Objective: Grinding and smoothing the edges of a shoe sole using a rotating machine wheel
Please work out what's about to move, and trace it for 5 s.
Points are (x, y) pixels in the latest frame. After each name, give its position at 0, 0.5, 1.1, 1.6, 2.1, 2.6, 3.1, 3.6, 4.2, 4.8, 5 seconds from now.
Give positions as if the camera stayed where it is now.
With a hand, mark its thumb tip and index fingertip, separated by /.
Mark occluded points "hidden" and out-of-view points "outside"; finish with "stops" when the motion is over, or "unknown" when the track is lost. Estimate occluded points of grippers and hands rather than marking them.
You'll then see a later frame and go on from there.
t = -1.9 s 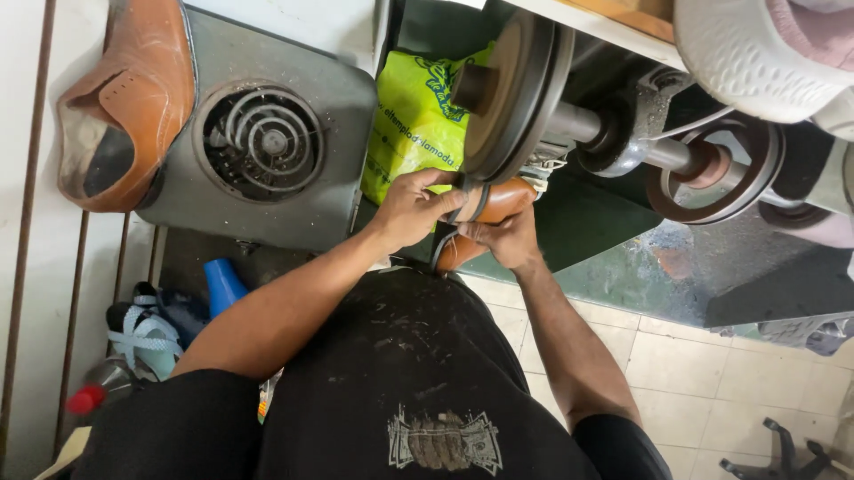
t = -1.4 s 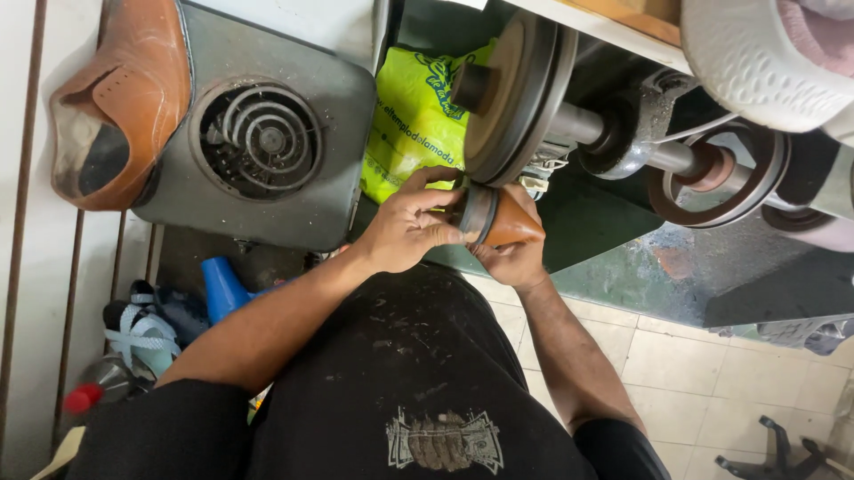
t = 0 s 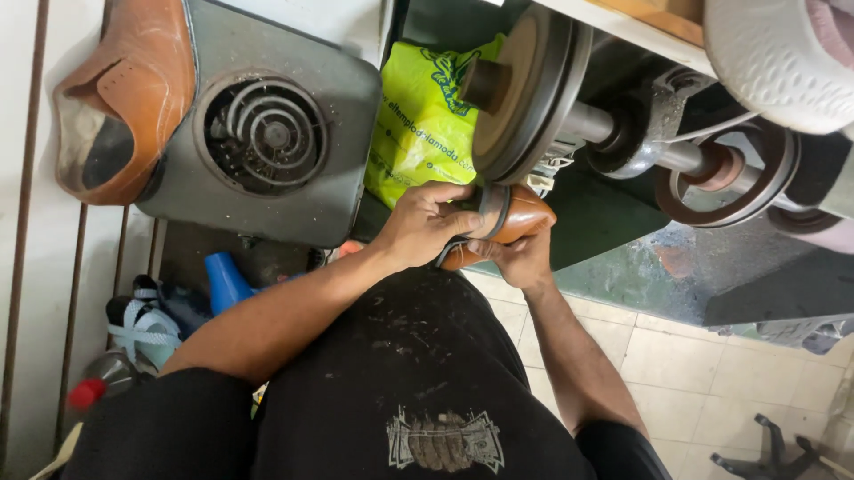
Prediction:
left hand: (481, 219)/(476, 193) (475, 202)/(472, 182) (476, 215)/(473, 190) (476, 216)/(470, 191) (477, 217)/(475, 191) (465, 249)/(465, 212) (470, 242)/(471, 194) (474, 225)/(472, 186) (477, 226)/(470, 189) (468, 251)/(468, 202) (467, 250)/(469, 205)
right hand: (464, 239)/(488, 204) (459, 238)/(483, 202) (461, 241)/(485, 202) (467, 244)/(486, 205) (467, 237)/(489, 200) (487, 269)/(513, 202) (481, 248)/(516, 194) (479, 222)/(501, 181) (478, 227)/(500, 186) (487, 266)/(514, 201) (480, 252)/(513, 199)

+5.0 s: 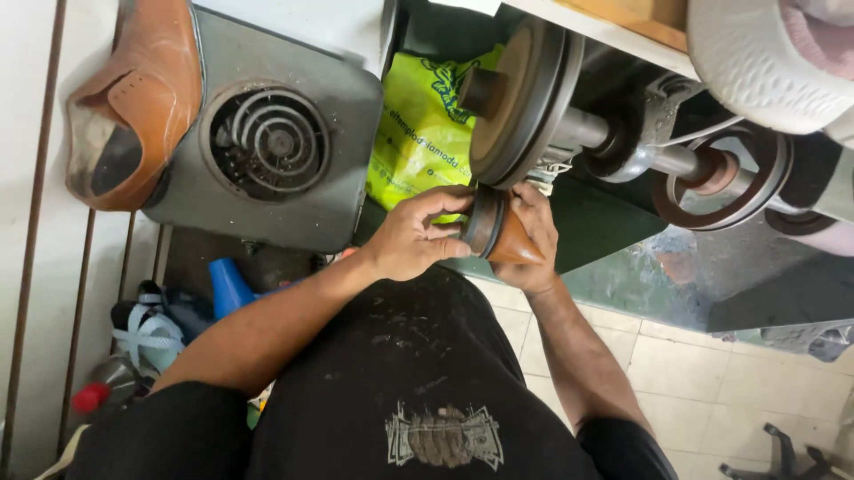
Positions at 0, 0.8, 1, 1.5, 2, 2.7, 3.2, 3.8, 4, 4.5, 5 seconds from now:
left hand: (468, 251)/(470, 207) (471, 232)/(472, 193) (471, 242)/(475, 203) (474, 250)/(477, 206) (473, 236)/(474, 194) (469, 249)/(473, 204) (458, 267)/(462, 222) (468, 248)/(474, 204) (467, 244)/(472, 202) (476, 245)/(476, 202) (480, 251)/(480, 209)
right hand: (481, 254)/(513, 201) (481, 224)/(506, 182) (483, 239)/(515, 191) (484, 251)/(518, 199) (483, 236)/(512, 187) (480, 252)/(514, 201) (476, 272)/(502, 227) (483, 241)/(516, 199) (486, 237)/(516, 196) (492, 237)/(518, 191) (496, 245)/(521, 194)

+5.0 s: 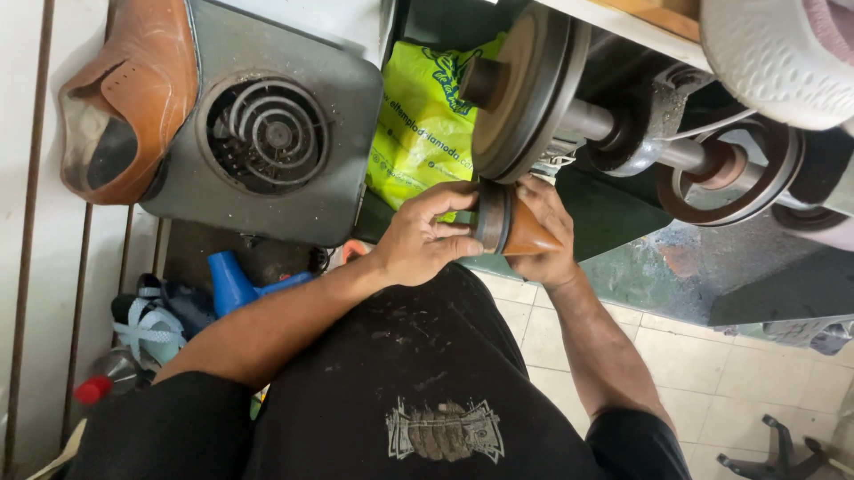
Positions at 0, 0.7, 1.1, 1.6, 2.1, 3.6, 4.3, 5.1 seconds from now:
brown leather shoe: (512, 223) (510, 219) (509, 216) (511, 221) (512, 218) (503, 223) (511, 210) (498, 208)
left hand: (480, 247)/(480, 204) (478, 241)/(476, 197) (475, 232)/(477, 193) (474, 239)/(479, 198) (478, 226)/(482, 193) (468, 248)/(474, 201) (480, 218)/(479, 184) (482, 183)/(481, 167)
right hand: (496, 241)/(522, 190) (492, 241)/(518, 187) (485, 234)/(515, 181) (481, 249)/(522, 191) (475, 234)/(517, 190) (485, 254)/(515, 205) (468, 225)/(505, 183) (461, 221)/(484, 197)

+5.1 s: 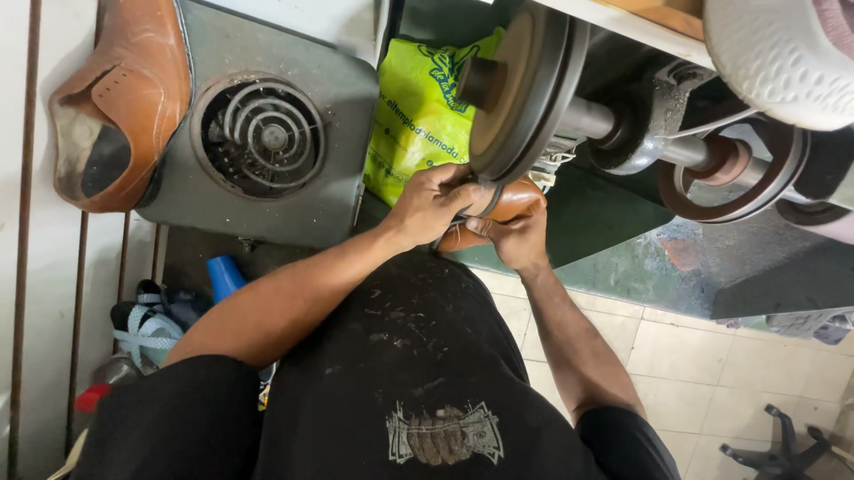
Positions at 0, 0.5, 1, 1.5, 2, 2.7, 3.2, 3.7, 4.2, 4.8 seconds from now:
brown leather shoe: (496, 211) (509, 219) (504, 217) (508, 216) (496, 210) (475, 292) (581, 369) (711, 446) outside outside
left hand: (480, 186)/(479, 169) (489, 206)/(483, 186) (478, 210)/(473, 183) (481, 211)/(481, 185) (472, 187)/(471, 169) (440, 337)/(443, 270) (522, 423)/(557, 377) outside/(705, 448) outside/(738, 473) (726, 473)/(722, 459)
right hand: (460, 224)/(482, 199) (470, 230)/(490, 207) (464, 237)/(487, 203) (463, 238)/(492, 192) (460, 233)/(484, 198) (448, 336)/(494, 290) (555, 400)/(591, 398) (662, 462)/(684, 472) outside outside

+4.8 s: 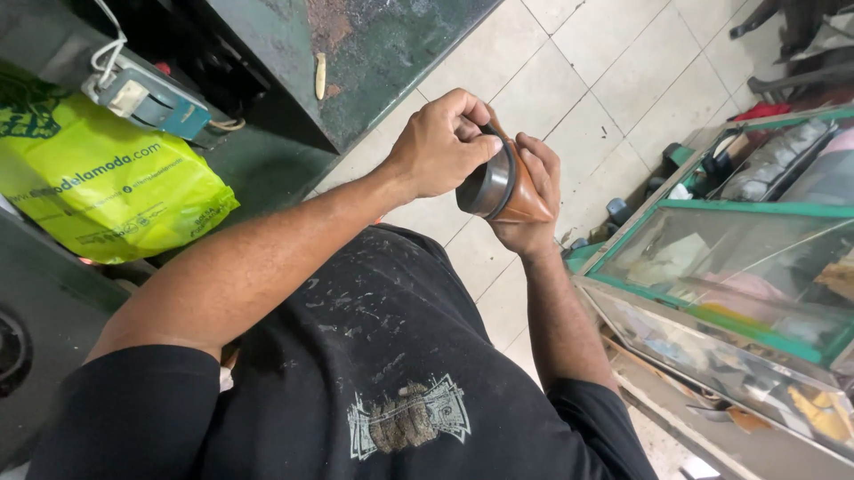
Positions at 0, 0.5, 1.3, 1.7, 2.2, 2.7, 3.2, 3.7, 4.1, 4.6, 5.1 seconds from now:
brown leather shoe: (507, 180) (429, 185) (221, 214) (158, 209) (172, 218) (154, 223) (164, 212) (154, 237) (173, 219) (155, 241) (164, 227)
left hand: (494, 142)/(490, 131) (409, 214)/(395, 145) (204, 235)/(149, 179) (128, 228)/(68, 184) (116, 205)/(74, 176) (96, 222)/(43, 188) (78, 190)/(44, 160) (83, 225)/(36, 194) (88, 193)/(59, 166) (73, 219)/(42, 185) (74, 199)/(59, 174)
right hand: (478, 203)/(521, 153) (398, 231)/(423, 151) (219, 223)/(201, 185) (147, 218)/(115, 178) (98, 203)/(78, 172) (114, 210)/(91, 171) (78, 179)/(75, 155) (94, 211)/(79, 172) (68, 184)/(73, 157) (64, 219)/(56, 179) (47, 198)/(58, 175)

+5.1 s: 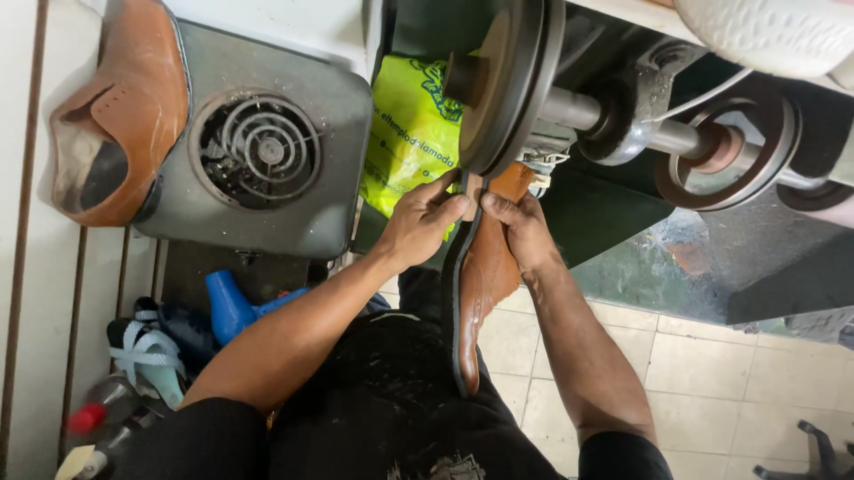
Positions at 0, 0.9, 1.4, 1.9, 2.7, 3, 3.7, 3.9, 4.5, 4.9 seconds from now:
brown leather shoe: (484, 267) (483, 268) (483, 286) (458, 258) (386, 255) (400, 249) (424, 165) (427, 156) (430, 152) (427, 166)
left hand: (463, 200)/(459, 170) (471, 193)/(470, 167) (469, 219)/(471, 185) (469, 184)/(470, 166) (425, 325)/(435, 264) (435, 316)/(441, 273) (427, 217)/(436, 161) (428, 211)/(440, 156) (432, 198)/(443, 147) (436, 216)/(445, 159)
right hand: (476, 200)/(476, 184) (481, 195)/(483, 180) (488, 226)/(492, 199) (485, 198)/(486, 172) (473, 309)/(468, 263) (472, 323)/(465, 265) (431, 240)/(455, 206) (433, 236)/(459, 201) (440, 222)/(466, 189) (445, 243)/(474, 203)

